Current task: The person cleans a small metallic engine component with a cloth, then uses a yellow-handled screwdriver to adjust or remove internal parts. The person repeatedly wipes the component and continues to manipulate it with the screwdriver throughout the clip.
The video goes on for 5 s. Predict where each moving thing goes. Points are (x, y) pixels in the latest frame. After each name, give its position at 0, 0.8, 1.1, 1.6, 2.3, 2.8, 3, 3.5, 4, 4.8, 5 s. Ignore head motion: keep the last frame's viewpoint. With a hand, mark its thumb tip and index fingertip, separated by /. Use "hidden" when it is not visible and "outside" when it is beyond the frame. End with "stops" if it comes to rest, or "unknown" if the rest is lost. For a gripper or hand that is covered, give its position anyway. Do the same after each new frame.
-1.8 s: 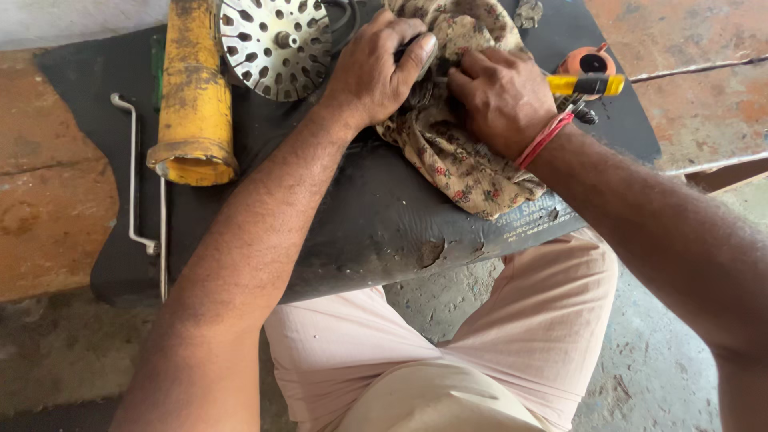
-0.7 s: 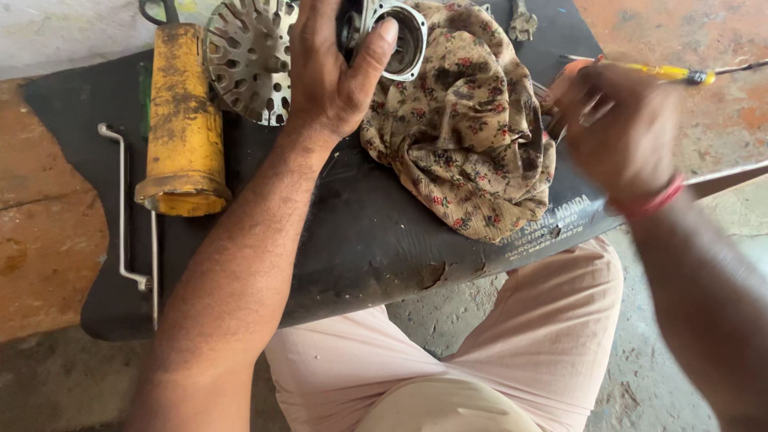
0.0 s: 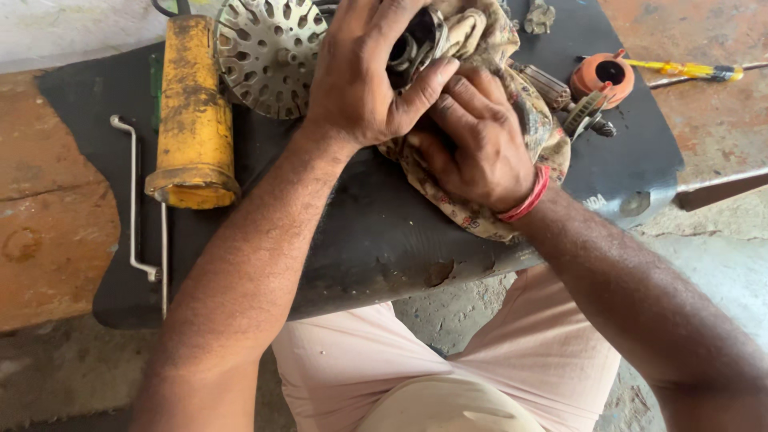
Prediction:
small silver metal gear housing: (422, 42) (431, 42) (410, 37) (437, 49) (414, 42) (384, 53) (388, 53) (391, 43) (383, 54) (382, 61) (392, 64)
dirty floral cloth: (480, 120) (487, 128) (484, 122) (461, 151) (480, 128) (453, 122) (452, 125) (475, 122) (470, 126) (452, 138) (471, 136)
left hand: (448, 66)/outside (448, 76)/(457, 61) (426, 39)/(438, 39) (457, 79)/(448, 46) (430, 37)/(441, 41) (350, 21)/(388, 7) (348, 18)/(394, 12) (366, 16)/(403, 15) (357, 24)/(399, 23) (340, 17)/(390, 20) (357, 19)/(401, 22)
right hand: (430, 134)/(429, 107) (426, 122)/(411, 96) (427, 125)/(416, 93) (443, 97)/(434, 91) (424, 107)/(404, 92) (502, 63)/(490, 56) (480, 59)/(488, 61) (417, 125)/(393, 74) (411, 126)/(385, 81) (470, 82)/(471, 58) (419, 117)/(406, 68)

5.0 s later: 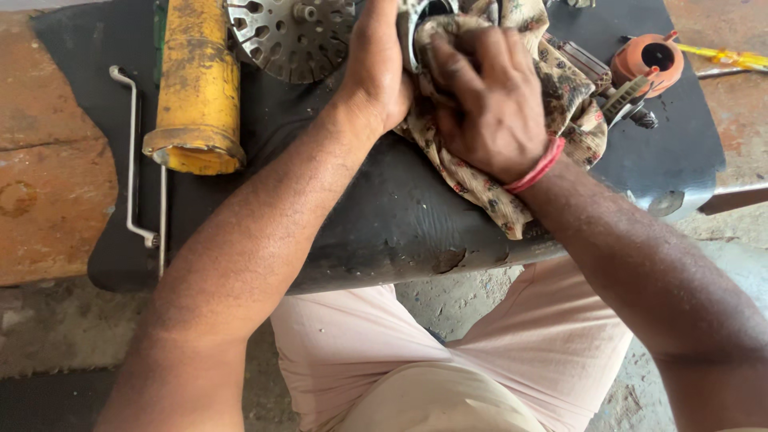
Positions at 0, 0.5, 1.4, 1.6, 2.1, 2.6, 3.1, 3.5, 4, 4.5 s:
small silver metal gear housing: (420, 26) (419, 31) (446, 6) (452, 9) (429, 38) (429, 34) (419, 28) (423, 30) (429, 31) (433, 32)
dirty floral cloth: (504, 114) (505, 115) (484, 124) (489, 135) (496, 117) (499, 119) (489, 111) (509, 109) (493, 127) (498, 125)
left hand: outside outside (477, 38)/(485, 12) (471, 45)/(478, 15) (444, 8)/outside outside outside outside outside outside
right hand: (448, 90)/(439, 30) (453, 93)/(445, 34) (507, 36)/(481, 29) (460, 75)/(455, 76) (444, 79)/(442, 24) (448, 91)/(437, 53) (516, 36)/(509, 17) (440, 88)/(440, 40) (453, 95)/(457, 96) (463, 70)/(449, 51)

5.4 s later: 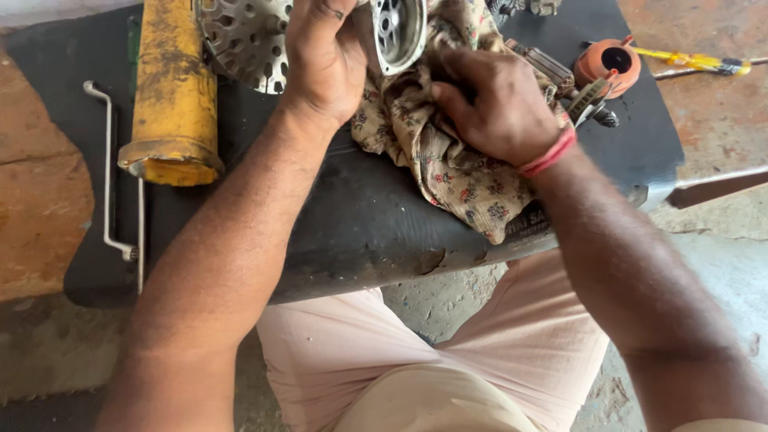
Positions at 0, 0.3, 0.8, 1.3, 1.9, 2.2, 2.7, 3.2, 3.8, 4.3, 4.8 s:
small silver metal gear housing: (394, 30) (435, 49) (401, 27) (396, 28) (391, 29) (417, 37) (400, 24) outside (402, 3) (405, 3) (410, 5)
dirty floral cloth: (446, 126) (451, 130) (451, 130) (451, 130) (462, 119) (477, 129) (471, 114) (454, 111) (452, 120) stops
yellow-handled screwdriver: (680, 59) (680, 59) (730, 89) (461, 121) (483, 259) (579, 78) outside outside outside outside (482, 3)
left hand: outside (420, 22)/(445, 5) (381, 5)/outside unknown
right hand: (441, 84)/(437, 60) (659, 33)/(662, 14) (693, 53)/(693, 39) (554, 99)/(536, 64) (496, 235)/(528, 212) (672, 82)/(639, 93) outside (458, 22)/(456, 20) (439, 40)/(438, 39) (442, 44)/(441, 43) (446, 46)/(449, 45)

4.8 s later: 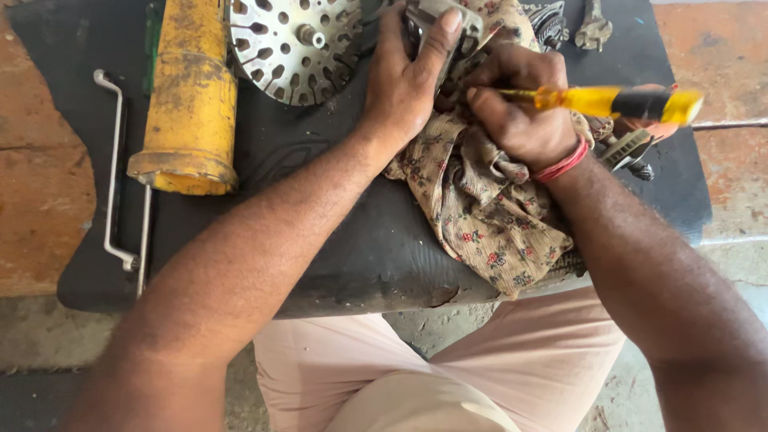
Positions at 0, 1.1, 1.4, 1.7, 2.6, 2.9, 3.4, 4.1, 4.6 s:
small silver metal gear housing: (449, 40) (441, 41) (442, 36) (449, 35) (452, 33) (448, 37) (437, 44) (472, 59) (460, 45)
dirty floral cloth: (480, 168) (482, 166) (482, 166) (484, 169) (486, 167) (486, 169) (511, 163) stops
yellow-handled screwdriver: (554, 98) (566, 75) (544, 108) (541, 114) (554, 96) (555, 95) (628, 90) (596, 77) (647, 80)
left hand: (441, 26)/(427, 5) (432, 36)/outside (432, 36)/outside (434, 34)/outside (439, 32)/outside (432, 34)/outside (410, 5)/outside (454, 31)/outside (438, 34)/(436, 15)
right hand: (481, 85)/(484, 84) (481, 83)/(479, 84) (481, 93)/(484, 89) (481, 89)/(482, 85) (483, 84)/(485, 84) (481, 83)/(480, 84) (575, 29)/(546, 30) (501, 52)/(510, 56) (595, 13)/(549, 26)

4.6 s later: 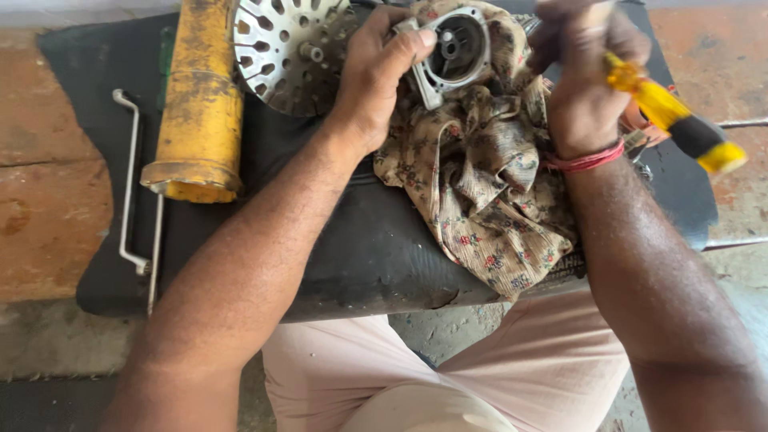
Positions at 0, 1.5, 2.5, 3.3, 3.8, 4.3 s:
small silver metal gear housing: (448, 53) (471, 73) (469, 75) (446, 34) (453, 41) (461, 51)
yellow-handled screwdriver: (629, 79) (595, 78) (593, 80) (669, 86) (716, 89) (716, 89)
left hand: (425, 43)/(425, 25) (459, 94)/(458, 54) (472, 113)/(467, 56) (466, 82)/(447, 14) (482, 86)/(447, 8) (487, 99)/(455, 21)
right hand: (572, 17)/(532, 31) (505, 45)/(497, 45) (506, 47)/(500, 49) (738, 77)/(745, 92) (719, 111)/(746, 120) (565, 120)/(579, 120)

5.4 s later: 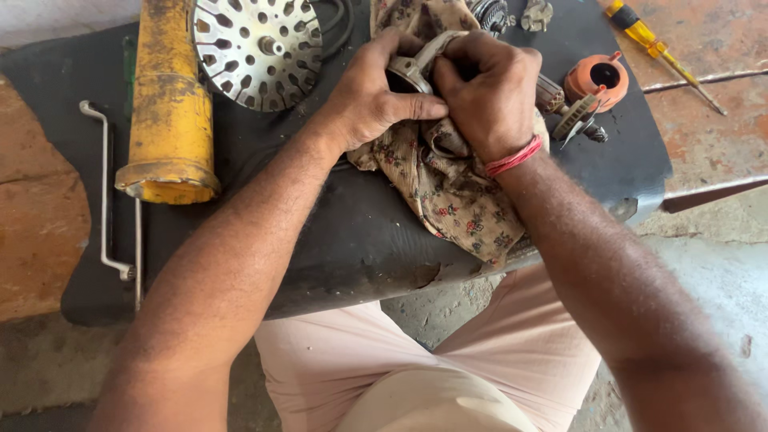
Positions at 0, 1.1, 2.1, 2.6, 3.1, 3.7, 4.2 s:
left hand: (445, 114)/(430, 54) (449, 116)/(432, 53) (451, 115)/(435, 57) (438, 96)/(429, 51) (435, 87)/(427, 50) (439, 86)/(426, 57) (441, 95)/(430, 49)
right hand: (447, 56)/(449, 49) (447, 71)/(455, 78) (452, 67)/(456, 66) (499, 58)/(500, 66) (450, 79)/(443, 44) (511, 51)/(503, 46) (461, 38)/(461, 30)

